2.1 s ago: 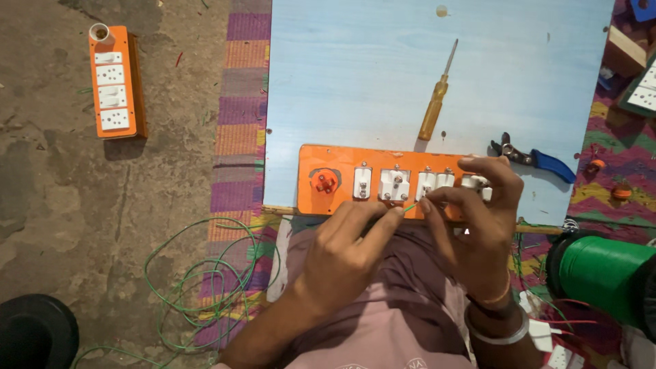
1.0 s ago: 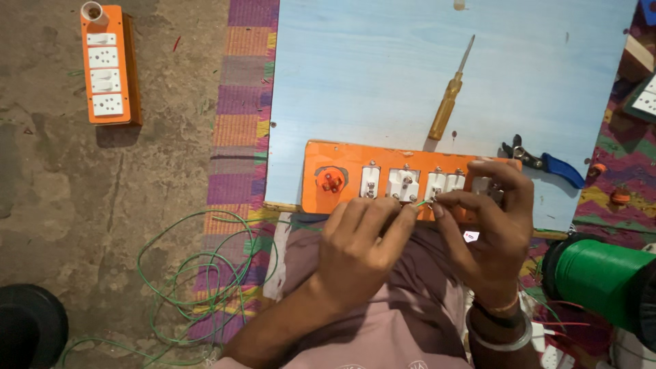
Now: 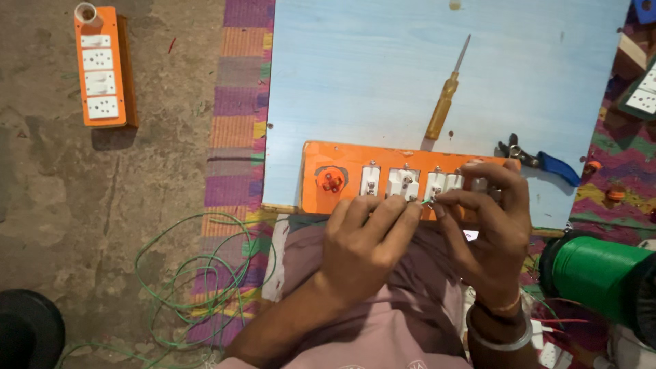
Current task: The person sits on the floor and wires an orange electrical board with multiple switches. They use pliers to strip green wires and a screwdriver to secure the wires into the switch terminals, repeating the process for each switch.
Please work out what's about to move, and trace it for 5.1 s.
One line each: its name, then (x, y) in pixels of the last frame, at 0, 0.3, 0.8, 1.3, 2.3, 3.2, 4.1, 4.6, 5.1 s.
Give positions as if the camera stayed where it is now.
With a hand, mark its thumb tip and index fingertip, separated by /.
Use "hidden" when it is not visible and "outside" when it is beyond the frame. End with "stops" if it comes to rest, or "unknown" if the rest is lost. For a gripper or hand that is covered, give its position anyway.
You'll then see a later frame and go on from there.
yellow-handled screwdriver: (448, 92) (448, 92) (448, 92) (448, 92) (448, 92) (448, 92) (485, 171) (509, 223) (495, 224)
long loosely coiled green wire: (205, 279) (219, 267) hidden hidden hidden (241, 242) (234, 250) (220, 276) (218, 277)
left hand: (406, 218)/(417, 200) (392, 222)/(406, 201) (365, 184)/(372, 167) (359, 172)/(365, 157) (354, 171)/(358, 158) (378, 212)/(380, 197) (399, 204)/(405, 189) (408, 202)/(410, 189) (413, 204)/(418, 192)
right hand: (438, 203)/(445, 197) (428, 204)/(439, 196) (389, 192)/(407, 196) (380, 189)/(410, 194) (377, 195)/(394, 202) (442, 174)/(446, 170) (494, 189)/(534, 161) (472, 217)/(534, 209) (469, 223)/(514, 217)

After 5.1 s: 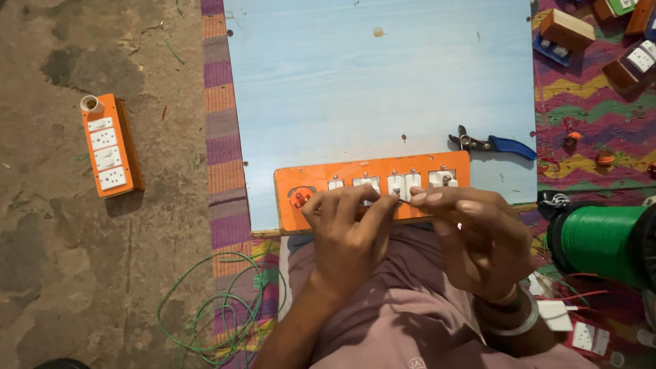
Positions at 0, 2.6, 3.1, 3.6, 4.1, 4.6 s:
yellow-handled screwdriver: (446, 209) hidden hidden hidden hidden (477, 170)

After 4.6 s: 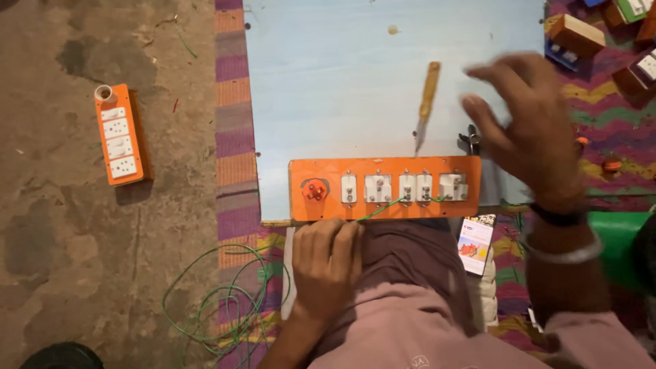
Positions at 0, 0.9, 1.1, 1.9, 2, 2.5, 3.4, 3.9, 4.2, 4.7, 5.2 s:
blue-handled wire stripping pliers: (474, 141) (573, 147) (575, 184) (385, 238) (385, 239) (394, 266) (412, 277) (552, 218) (431, 236) (438, 232) (442, 229)
short green wire piece: hidden hidden hidden hidden hidden (387, 205) (387, 205) (387, 204) (410, 200) (415, 198) (422, 192)
left hand: (357, 235)/(353, 221) (352, 221)/(349, 210) (353, 225)/(352, 213) (365, 223)/(361, 197) (367, 227)/(361, 199) (360, 236)/(360, 228) (385, 268)/(369, 260) (378, 215)/(363, 214) (405, 205)/(399, 197) (409, 204)/(410, 191) (412, 202)/(414, 190)
right hand: (462, 108)/(473, 81) (655, 182)/(560, 123) (655, 247)/(541, 163) (404, 278)/(370, 232) (396, 280)/(371, 236) (391, 306)/(383, 232) (415, 310)/(395, 256) (506, 255)/(546, 186) (418, 272)/(436, 200) (435, 269)/(438, 200) (438, 258)/(448, 208)

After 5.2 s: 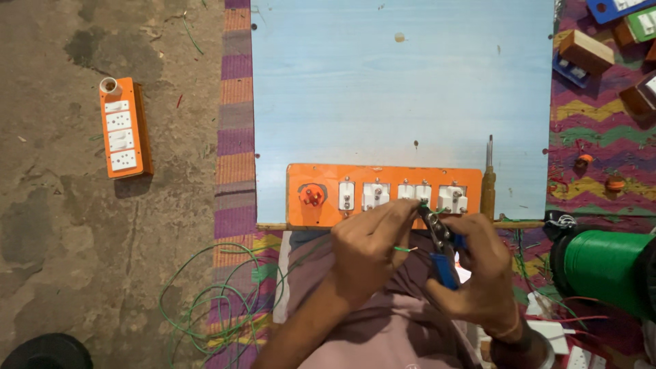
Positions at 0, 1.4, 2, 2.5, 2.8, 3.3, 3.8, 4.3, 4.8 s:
blue-handled wire stripping pliers: (440, 241) (423, 89) stops
long loosely coiled green wire: (221, 300) (220, 302) (219, 304) (219, 305) (220, 304) (221, 303) (230, 267) (213, 277) (215, 276)
short green wire piece: (421, 203) (390, 214) (387, 213) (384, 212) (382, 214) (378, 214) (373, 209) stops
left hand: (410, 212)/(413, 200) (365, 226)/(366, 205) (365, 215)/(355, 204) (364, 216)/(359, 203) (362, 219)/(360, 204) (362, 217)/(359, 205) (355, 219)/(354, 204) (363, 212)/(355, 195) (359, 209)/(354, 197)
right hand: (434, 269)/(447, 220) (380, 225)/(388, 220) (372, 223)/(384, 221) (373, 220)/(386, 220) (375, 223)/(384, 220) (382, 224)/(386, 216) (377, 216)/(381, 213) (380, 212)/(385, 208) (378, 209)/(381, 207)

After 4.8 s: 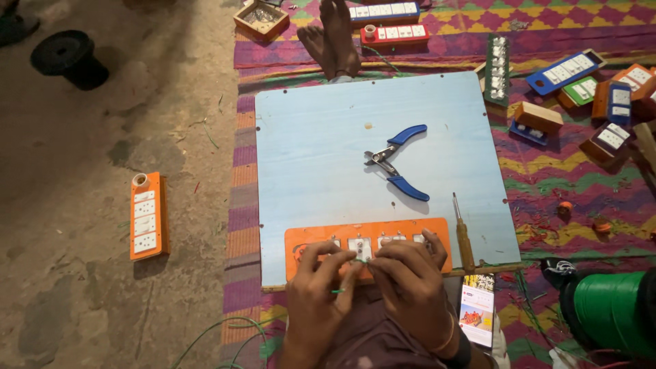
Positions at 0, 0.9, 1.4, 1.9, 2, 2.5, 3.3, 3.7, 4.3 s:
yellow-handled screwdriver: (461, 233) (460, 225) (438, 241) (413, 260) (411, 258) (406, 260) (387, 257) (375, 264) (369, 263)
long loosely coiled green wire: (223, 342) (213, 362) outside outside stops
short green wire piece: (368, 261) (378, 262) stops
left hand: (356, 267)/(350, 256) (361, 264)/(353, 259) (371, 264)/(362, 256) stops
right hand: (372, 265)/(374, 263) (444, 225)/(450, 218) (517, 220)/(516, 213) (425, 258)/(453, 232) (423, 258)/(449, 232) (413, 261)/(443, 238) (394, 263)/(396, 230) (403, 261)/(385, 235) (404, 265)/(393, 248)

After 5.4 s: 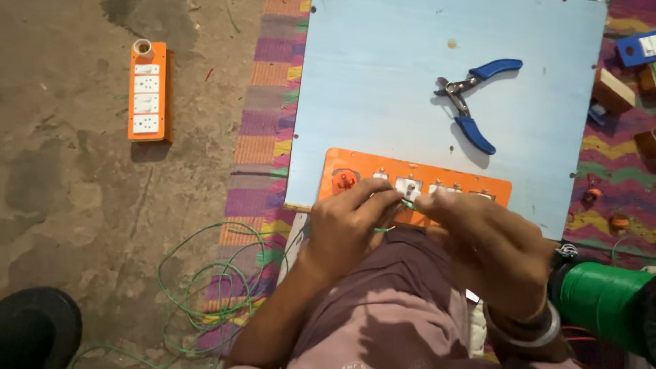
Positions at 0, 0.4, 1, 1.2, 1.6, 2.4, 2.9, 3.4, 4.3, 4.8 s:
yellow-handled screwdriver: hidden hidden hidden hidden (430, 210) hidden hidden hidden (449, 98) (376, 116)
long loosely coiled green wire: (213, 282) (215, 280) (216, 280) (215, 280) (215, 280) (221, 268) (224, 269) (232, 260) (219, 285) (219, 282)
left hand: (400, 208)/(399, 195) (400, 210)/(399, 197) (400, 210)/(400, 197) (399, 211)/(399, 197) (396, 213)/(400, 197) (391, 208)/(392, 197) (380, 217)/(385, 196) (380, 217)/(379, 201) (375, 223)/(376, 214) (382, 272)/(378, 286)
right hand: (434, 217)/(444, 182) (460, 224)/(478, 186) (457, 231)/(459, 191) (451, 223)/(451, 189) (457, 213)/(463, 172) (415, 219)/(417, 204) (403, 233)/(400, 213) (418, 241)/(424, 241) (497, 91)/(491, 99) (396, 273)/(391, 260)

